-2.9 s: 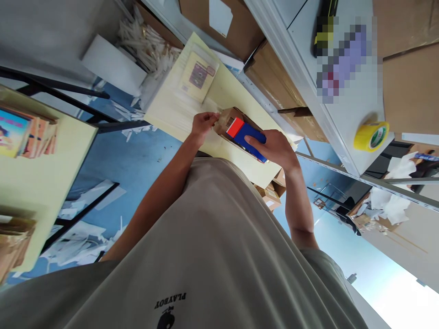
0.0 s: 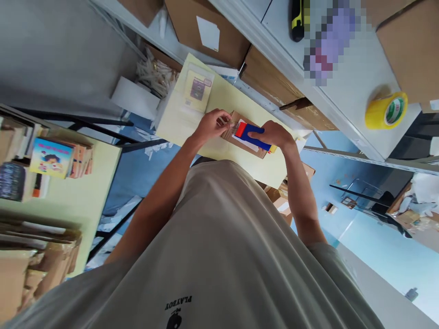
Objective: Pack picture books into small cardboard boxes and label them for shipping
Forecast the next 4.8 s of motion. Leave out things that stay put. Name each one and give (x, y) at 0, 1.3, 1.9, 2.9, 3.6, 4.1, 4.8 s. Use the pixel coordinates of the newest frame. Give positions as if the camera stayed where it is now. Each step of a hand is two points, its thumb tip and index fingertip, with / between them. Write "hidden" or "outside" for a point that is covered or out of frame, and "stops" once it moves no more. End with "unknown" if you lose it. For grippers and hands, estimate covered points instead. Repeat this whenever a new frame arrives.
blue and orange tape dispenser: (252, 136) (285, 161) (275, 157) (360, 88) (358, 95) stops
small cardboard box: (245, 136) (245, 136) (245, 136) (245, 136) (248, 136) (252, 134) (259, 130)
left hand: (235, 127)/(230, 123) (225, 121)/(223, 119) (225, 121)/(223, 118) (290, 126)/(303, 107) (238, 128)/(228, 125) unknown
right hand: (245, 136)/(259, 139) (278, 160)/(286, 163) (274, 158)/(274, 161) (353, 88)/(361, 90) (264, 144)/(258, 151) (273, 147)/(263, 151) (275, 152)/(273, 148)

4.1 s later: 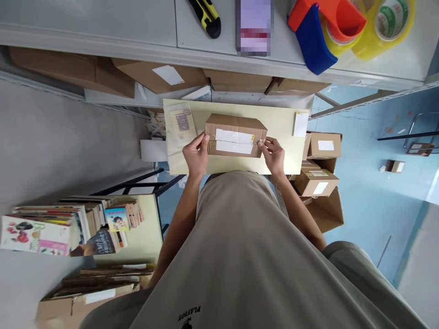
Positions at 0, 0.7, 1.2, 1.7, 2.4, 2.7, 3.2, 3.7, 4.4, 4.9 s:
small cardboard box: (235, 137) (238, 130) (237, 134) (241, 127) (240, 137) (240, 137) (240, 137) (237, 137) (241, 147) (243, 141)
picture book in translucent wrap: (181, 122) (181, 122) (181, 122) (181, 122) (181, 122) (181, 122) (179, 117) (165, 109) (236, 128) (246, 140)
right hand: (260, 139)/(256, 146) (262, 144)/(263, 139) (259, 156)/(255, 154) (268, 130)/(263, 132) (268, 138)/(268, 139) (272, 131)/(271, 131) (268, 130)/(268, 128) (235, 136)/(229, 122) (252, 137)/(247, 127) unknown

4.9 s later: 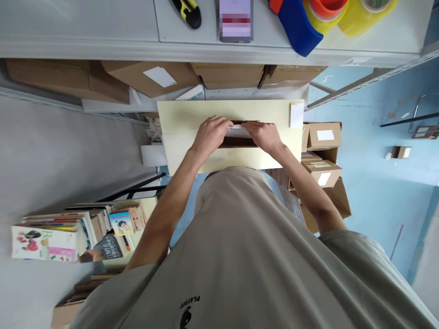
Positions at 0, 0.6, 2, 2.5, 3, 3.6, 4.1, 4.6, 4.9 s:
left hand: (226, 128)/(233, 128) (220, 137)/(229, 134) (222, 142)/(221, 131) (220, 138)/(212, 113) (220, 137)/(215, 126) (216, 132)/(213, 126) (216, 127)/(213, 126) (217, 135)/(216, 135) (218, 135)/(216, 135)

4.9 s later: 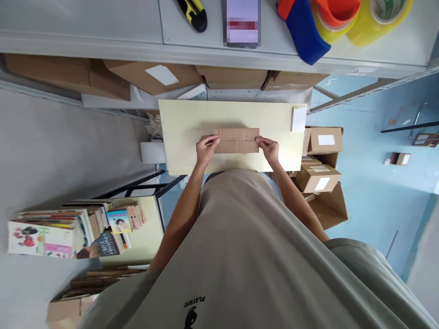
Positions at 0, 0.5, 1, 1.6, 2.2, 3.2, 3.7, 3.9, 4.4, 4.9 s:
blue and orange tape dispenser: (317, 22) (317, 22) (315, 11) (276, 112) (228, 144) (221, 158) (221, 151) (213, 150) (217, 145) (216, 144)
left hand: (220, 136)/(218, 137) (218, 138)/(218, 137) (282, 61)/(294, 38) (250, 135)/(248, 128) (228, 148)/(224, 143) (219, 141)/(218, 145) (205, 132)/(204, 139) (205, 135)/(204, 140) (212, 135)/(209, 142) (216, 134)/(213, 139)
right hand: (255, 139)/(255, 139) (254, 138)/(254, 143) (296, 36)/(322, 2) (263, 114)/(268, 111) (229, 150)/(236, 144) (228, 164)/(242, 159) (230, 151)/(257, 152) (220, 151)/(246, 153) (220, 151)/(241, 147) (221, 148)/(241, 147)

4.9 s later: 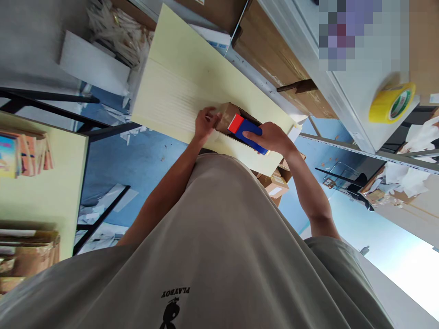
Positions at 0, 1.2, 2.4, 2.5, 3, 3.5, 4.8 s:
blue and orange tape dispenser: (248, 133) (247, 143) (263, 142) (262, 142) (269, 146) (292, 152) (279, 144)
small cardboard box: (240, 125) hidden (250, 135) stops
right hand: (237, 134)/(253, 143) (236, 144)/(248, 142) (257, 142)/(266, 138) (257, 143)/(264, 138) (267, 148)/(273, 148) (286, 153)/(293, 154) (275, 146)/(274, 145)

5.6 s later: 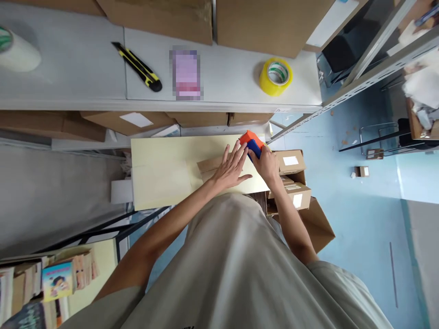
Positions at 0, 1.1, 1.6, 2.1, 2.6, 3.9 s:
blue and orange tape dispenser: (252, 144) (243, 117) (244, 153) (232, 157) (244, 173) (248, 185)
small cardboard box: (216, 168) (216, 168) (220, 165) (203, 155) (202, 158) (202, 158)
left hand: (250, 174)/(249, 146) (242, 153)/(237, 124) (212, 170)/(207, 174) (189, 166)/(187, 163) (192, 173)/(180, 169) (227, 185)/(226, 187)
right hand: (250, 150)/(258, 152) (240, 127)/(249, 130) (240, 153)/(245, 160) (229, 153)/(231, 163) (242, 173)/(244, 177) (249, 192)/(251, 182)

